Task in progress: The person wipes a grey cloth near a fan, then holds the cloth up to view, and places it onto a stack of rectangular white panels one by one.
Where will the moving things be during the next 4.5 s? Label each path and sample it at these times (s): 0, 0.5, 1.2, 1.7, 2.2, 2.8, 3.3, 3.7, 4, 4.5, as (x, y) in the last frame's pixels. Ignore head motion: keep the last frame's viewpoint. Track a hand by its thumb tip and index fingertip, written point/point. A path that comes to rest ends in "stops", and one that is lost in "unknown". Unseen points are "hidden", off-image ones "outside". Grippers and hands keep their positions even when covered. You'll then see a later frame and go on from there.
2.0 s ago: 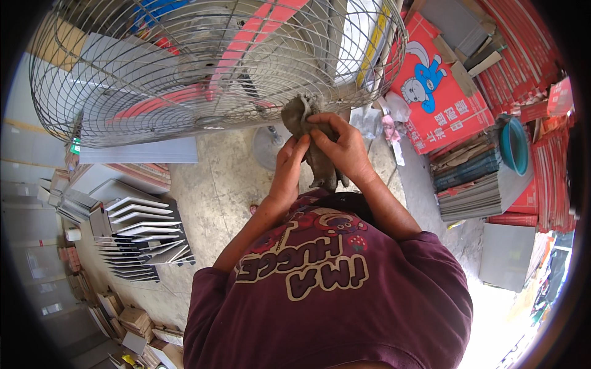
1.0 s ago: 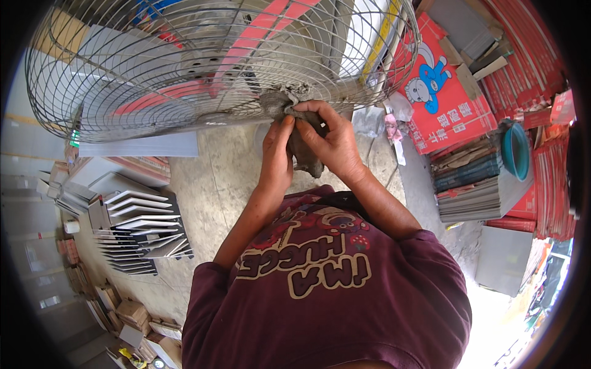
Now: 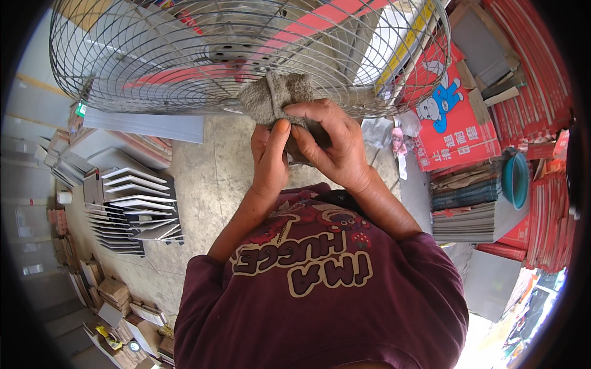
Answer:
grey cloth: (281, 107) (295, 129) (279, 130) (256, 115) (272, 132) (255, 113) (265, 111) (286, 134) (296, 136) (296, 102)
left hand: (278, 124)/(290, 113) (288, 118)/(298, 116) (273, 121)/(282, 114) (252, 115)/(262, 109) (263, 120)/(274, 117) (253, 115)/(266, 108) (262, 115)/(274, 109) (279, 118)/(292, 119) (291, 123)/(304, 125) (299, 119)/(306, 106)
right hand: (299, 130)/(296, 109) (300, 126)/(300, 111) (284, 123)/(284, 107) (266, 123)/(265, 107) (280, 124)/(281, 113) (267, 124)/(266, 107) (274, 124)/(273, 109) (292, 126)/(293, 112) (301, 128)/(301, 115) (309, 122)/(308, 106)

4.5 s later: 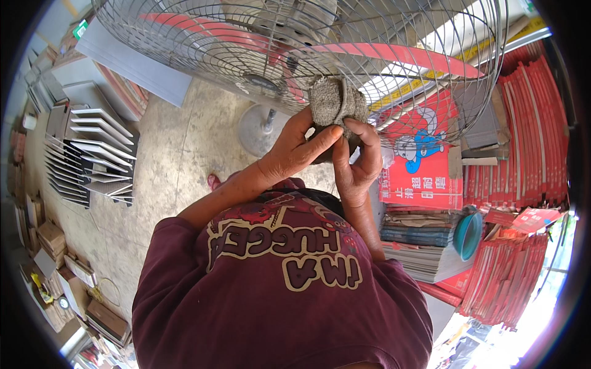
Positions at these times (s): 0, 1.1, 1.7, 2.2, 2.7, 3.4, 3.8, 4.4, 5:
grey cloth: (336, 111) (343, 129) (356, 133) (351, 146) (373, 150) (376, 149) (372, 161) (400, 169) (415, 160)
left hand: (336, 128)/(340, 118) (347, 135)/(348, 132) (356, 149)/(354, 136) (352, 159)/(350, 144) (366, 183)/(367, 143) (361, 190)/(363, 152) (363, 191)/(366, 160) (364, 202)/(374, 168) (361, 197)/(371, 168)
right hand: (340, 134)/(350, 120) (350, 145)/(357, 130) (361, 148)/(372, 132) (360, 148)/(365, 135) (389, 154)/(399, 138) (387, 153)/(396, 140) (383, 154)/(387, 142) (416, 163)/(422, 150) (424, 164)/(432, 154)

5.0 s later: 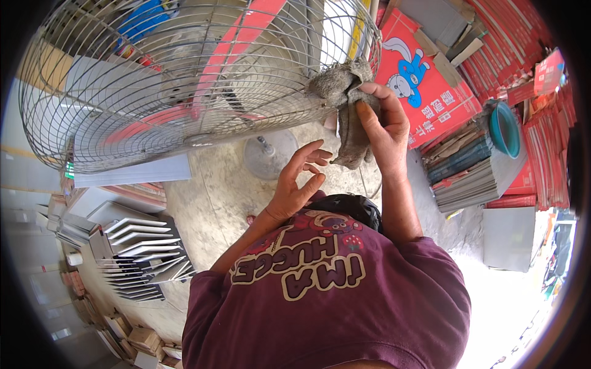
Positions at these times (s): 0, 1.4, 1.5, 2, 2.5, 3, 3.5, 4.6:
grey cloth: (349, 109) (385, 73) (386, 79) (394, 110) (393, 83) (364, 94) (337, 127) (306, 124)
right hand: (361, 105)/(363, 89) (409, 62)/(407, 43) (403, 64)/(400, 46) (403, 93)/(401, 79) (409, 78)/(410, 59) (378, 97)/(380, 82) (345, 125)/(346, 111) (317, 130)/(318, 113)

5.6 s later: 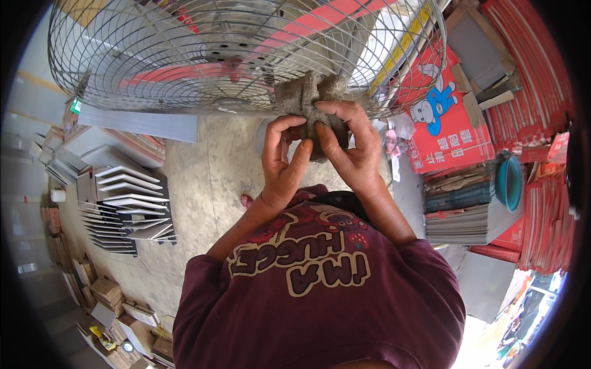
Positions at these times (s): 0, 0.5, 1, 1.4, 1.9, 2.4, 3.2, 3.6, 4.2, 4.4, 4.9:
grey cloth: (312, 105) (306, 127) (296, 125) (282, 113) (288, 130) (255, 124) (262, 132) (281, 136) (278, 138) (268, 134) (233, 110)
left hand: (309, 142)/(299, 119) (302, 138)/(296, 124) (295, 140)/(287, 124) (283, 134)/(272, 118) (286, 133)/(282, 123) (252, 131)/(249, 119) (257, 127)/(258, 122) (277, 137)/(277, 133) (271, 142)/(273, 138) (259, 136)/(264, 132) (232, 126)/(238, 110)
right hand: (324, 127)/(324, 106) (313, 129)/(313, 113) (305, 129)/(304, 110) (291, 125)/(290, 107) (293, 126)/(294, 113) (262, 122)/(259, 105) (267, 126)/(263, 110) (286, 133)/(284, 120) (284, 138)/(281, 124) (271, 134)/(267, 118) (246, 127)/(234, 115)

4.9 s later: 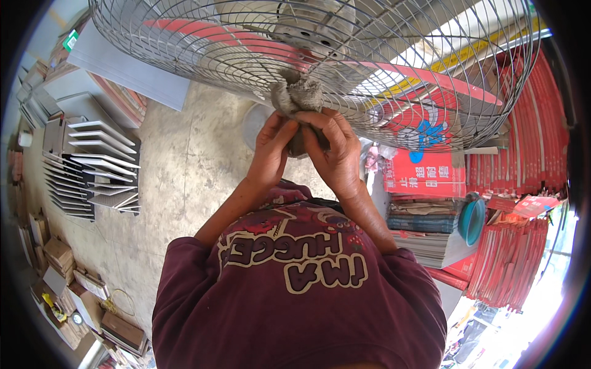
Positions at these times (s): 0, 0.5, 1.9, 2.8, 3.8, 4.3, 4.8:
grey cloth: (298, 107) (303, 133) (344, 125) (377, 118) (413, 132) (424, 128) (430, 138)
left hand: (290, 123)/(297, 107) (297, 123)/(307, 122) (340, 126)/(345, 119) (375, 126)/(379, 114) (414, 139)/(418, 128) (413, 151)/(416, 125) (406, 177)/(422, 146)
right hand: (311, 131)/(308, 116) (312, 136)/(315, 121) (353, 142)/(363, 122) (389, 145)/(402, 122) (424, 156)/(441, 135) (433, 155)/(452, 136) (440, 158)/(456, 138)

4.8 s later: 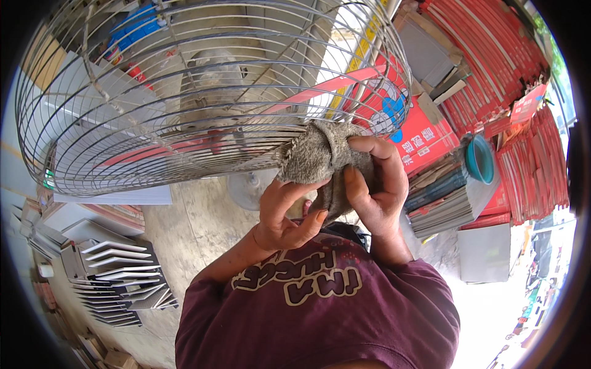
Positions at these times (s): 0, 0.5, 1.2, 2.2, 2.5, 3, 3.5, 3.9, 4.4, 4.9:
grey cloth: (328, 161) (360, 151) (396, 119) (375, 63) (354, 50) (264, 74) (243, 127) (187, 152) (154, 113) (164, 73)
left hand: (324, 209)/(321, 176) (352, 214)/(354, 161) (398, 198)/(402, 119) (398, 196)/(367, 62) (351, 200)/(290, 62) (272, 219)/(193, 92) (138, 187)/(139, 129) (56, 198)/(61, 150) unknown
right hand: (352, 172)/(355, 144) (387, 161)/(408, 123) (430, 116)/(438, 84) (420, 33)/outside (397, 16)/outside (250, 172)/(226, 53) (271, 160)/(278, 28) (263, 235)/(235, 118) (396, 181)/outside outside

